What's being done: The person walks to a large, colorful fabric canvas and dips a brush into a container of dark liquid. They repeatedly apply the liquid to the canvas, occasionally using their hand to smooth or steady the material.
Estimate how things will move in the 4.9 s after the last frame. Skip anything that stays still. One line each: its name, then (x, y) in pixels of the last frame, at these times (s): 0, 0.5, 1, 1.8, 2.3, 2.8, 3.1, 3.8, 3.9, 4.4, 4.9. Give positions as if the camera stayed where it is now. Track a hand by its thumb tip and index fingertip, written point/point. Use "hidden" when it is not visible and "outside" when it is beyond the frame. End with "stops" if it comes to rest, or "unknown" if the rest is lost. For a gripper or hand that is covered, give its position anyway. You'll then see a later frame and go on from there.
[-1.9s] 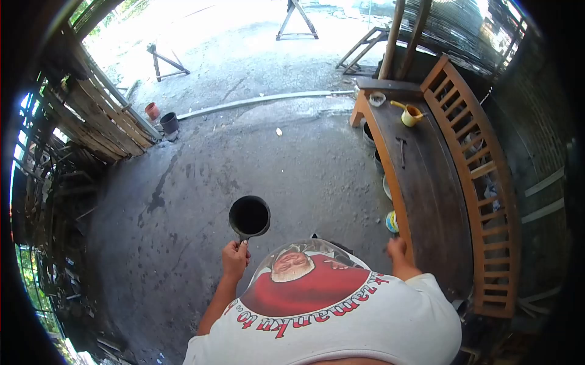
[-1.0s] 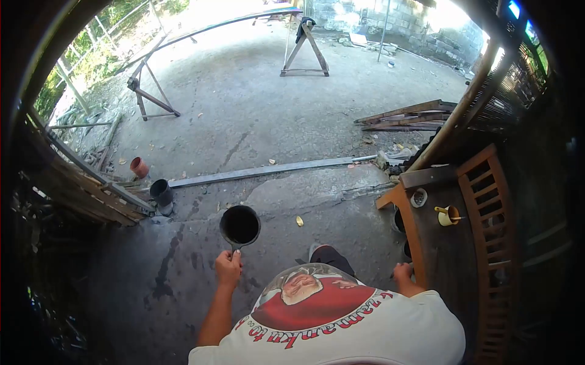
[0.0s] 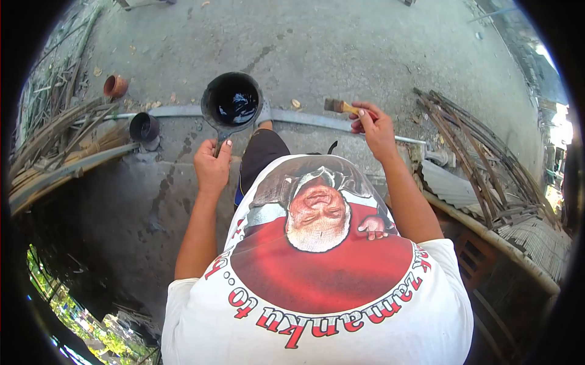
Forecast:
black plastic dipper with handle: (231, 102) outside outside hidden hidden hidden hidden hidden hidden hidden hidden
paintbrush with red-tipped wooden handle: (346, 108) (365, 57) outside outside hidden hidden hidden hidden hidden hidden hidden
left hand: (229, 138)/(225, 142) (204, 5)/(199, 11) outside unknown
right hand: (360, 108)/(353, 103) (372, 54)/(369, 54) outside outside unknown

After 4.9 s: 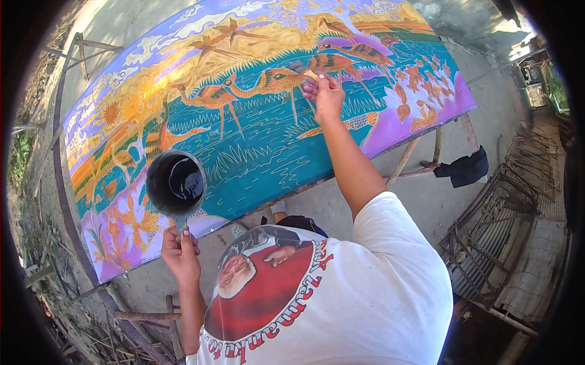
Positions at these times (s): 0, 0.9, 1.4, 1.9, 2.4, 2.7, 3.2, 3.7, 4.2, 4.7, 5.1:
black plastic dipper with handle: (176, 183) (174, 199) (170, 207) (167, 204) (176, 198) (177, 200) (176, 203) (172, 207) (161, 219) (155, 222) (151, 225)
paintbrush with red-tipped wooden handle: (310, 74) (292, 77) (268, 87) (296, 82) (300, 80) (319, 67) (338, 64) (246, 96) (234, 94) (222, 111) (221, 116)
left hand: (184, 229)/(186, 230) (184, 240)/(187, 243) (181, 247)/(184, 248) (178, 244)/(180, 245) (185, 239)/(187, 241) (187, 241)/(190, 243) (188, 242)/(191, 244) (184, 247)/(187, 248) (173, 255)/(176, 256) unknown
right hand: (321, 73)/(317, 70) (298, 75)/(296, 73) (274, 86)/(272, 82) (303, 80)/(301, 77) (306, 77)/(304, 74) (325, 66)/(323, 64) (344, 62)/(343, 61) (255, 92)/(252, 91) (239, 91)/(238, 88) (229, 108)/(228, 105) (227, 113)/(226, 109)

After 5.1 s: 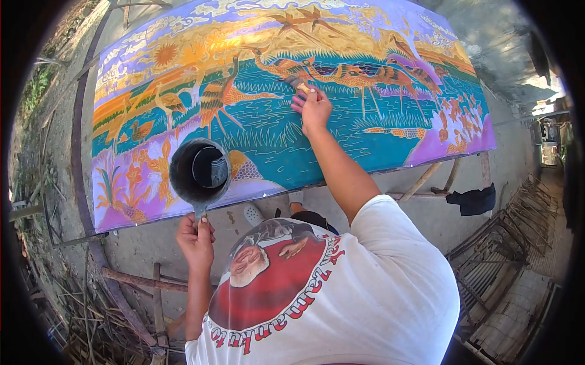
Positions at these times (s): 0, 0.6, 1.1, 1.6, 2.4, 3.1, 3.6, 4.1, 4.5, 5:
black plastic dipper with handle: (200, 172) (179, 183) (179, 185) (191, 182) (198, 184) (220, 167) (207, 164) (187, 182) (192, 177) (222, 159)
paintbrush with red-tipped wooden handle: (303, 88) (273, 82) (249, 98) (295, 97) (345, 89) (277, 128) (220, 153) (197, 168) (202, 163) (234, 147)
left hand: (202, 216)/(204, 217) (182, 225)/(184, 227) (182, 227)/(184, 228) (192, 225)/(194, 227) (200, 227)/(201, 227) (215, 209)/(217, 211) (210, 208)/(212, 211) (194, 224)/(197, 226) (200, 219)/(202, 222) (225, 202)/(227, 208)
right hand: (312, 87)/(308, 84) (285, 79)/(282, 77) (258, 95)/(254, 93) (304, 96)/(300, 94) (353, 88)/(349, 86) (301, 115)/(289, 119) (315, 80)/(333, 69) unknown

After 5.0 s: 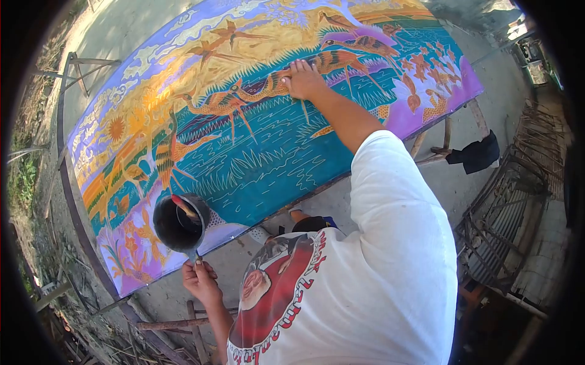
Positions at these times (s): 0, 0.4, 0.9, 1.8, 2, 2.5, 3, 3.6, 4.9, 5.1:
black plastic dipper with handle: (181, 224) (189, 214) (186, 224) (166, 251) (165, 255) (161, 256) (164, 249) (169, 243) (164, 231) (158, 240)
paintbrush with red-tipped wooden handle: (186, 209) (195, 200) (191, 210) (170, 238) (168, 241) (163, 243) (168, 236) (173, 270) (265, 137) (242, 149)
left hand: (196, 259)/(199, 263) (203, 251)/(206, 254) (201, 259)/(204, 261) (185, 282)/(188, 283) (184, 286)/(186, 287) (178, 287)/(181, 288) (181, 281)/(183, 282) (181, 275)/(184, 277) (177, 264)/(180, 266) (173, 271)/(176, 274)
right hand: (293, 69)/(304, 56) (288, 78)/(298, 62) (212, 136)/(218, 111) (178, 152)/(184, 126) (185, 137)/(195, 113) (260, 109)/(274, 89) (169, 245)/(155, 229) (178, 275)/(179, 268) (279, 132)/(275, 130) (254, 144)/(252, 141)

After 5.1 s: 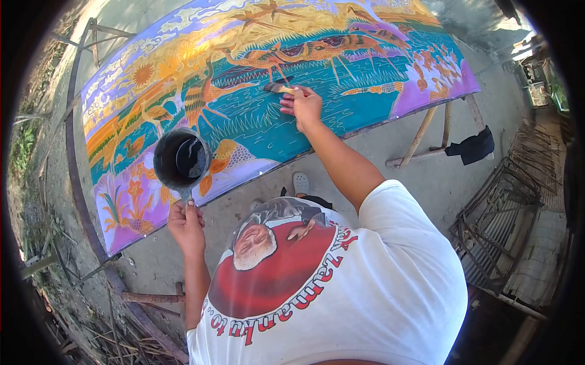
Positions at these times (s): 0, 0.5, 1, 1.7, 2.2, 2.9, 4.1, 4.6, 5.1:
black plastic dipper with handle: (182, 160) (166, 178) (158, 191) (166, 179) (187, 160) (205, 148) (169, 181) (174, 177) (180, 172)
paintbrush with red-tipped wooden handle: (283, 89) (264, 95) (246, 99) (326, 88) (306, 86) (282, 116) (230, 145) (342, 113) (336, 113)
left hand: (189, 199)/(192, 204) (175, 216)/(177, 219) (169, 227)/(171, 233) (173, 216)/(176, 220) (190, 200)/(193, 205) (207, 190)/(209, 196) (174, 219)/(177, 224) unknown
right hand: (296, 86)/(293, 85) (270, 92)/(268, 90) (249, 96)/(247, 96) (336, 87)/(333, 86) (322, 83)/(317, 82) (294, 111)/(288, 110) (245, 140)/(239, 137) (348, 114)/(343, 110) (346, 114)/(339, 110)

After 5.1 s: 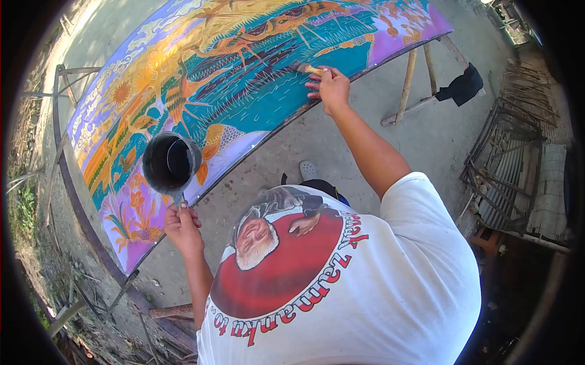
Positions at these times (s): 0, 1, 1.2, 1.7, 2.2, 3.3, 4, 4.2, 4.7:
black plastic dipper with handle: (172, 163) (180, 154) (181, 155) (184, 154) (191, 154) (219, 128) (230, 122) stops
paintbrush with red-tipped wooden handle: (312, 70) (265, 112) (252, 113) (291, 72) (317, 46) (369, 17) (337, 40) (343, 39) (340, 42)
left hand: (181, 202)/(186, 206) (189, 194)/(192, 199) (190, 194)/(194, 199) (193, 193)/(196, 198) (201, 194)/(206, 199) (233, 169)/(237, 175) (243, 163)/(247, 169) stops
right hand: (321, 69)/(313, 68) (278, 106)/(270, 105) (265, 108)/(257, 109) (306, 67)/(299, 68) (323, 41)/(318, 42) (376, 15)/(371, 16) (350, 36)/(343, 38) (354, 36)/(347, 37) (349, 39)/(342, 40)

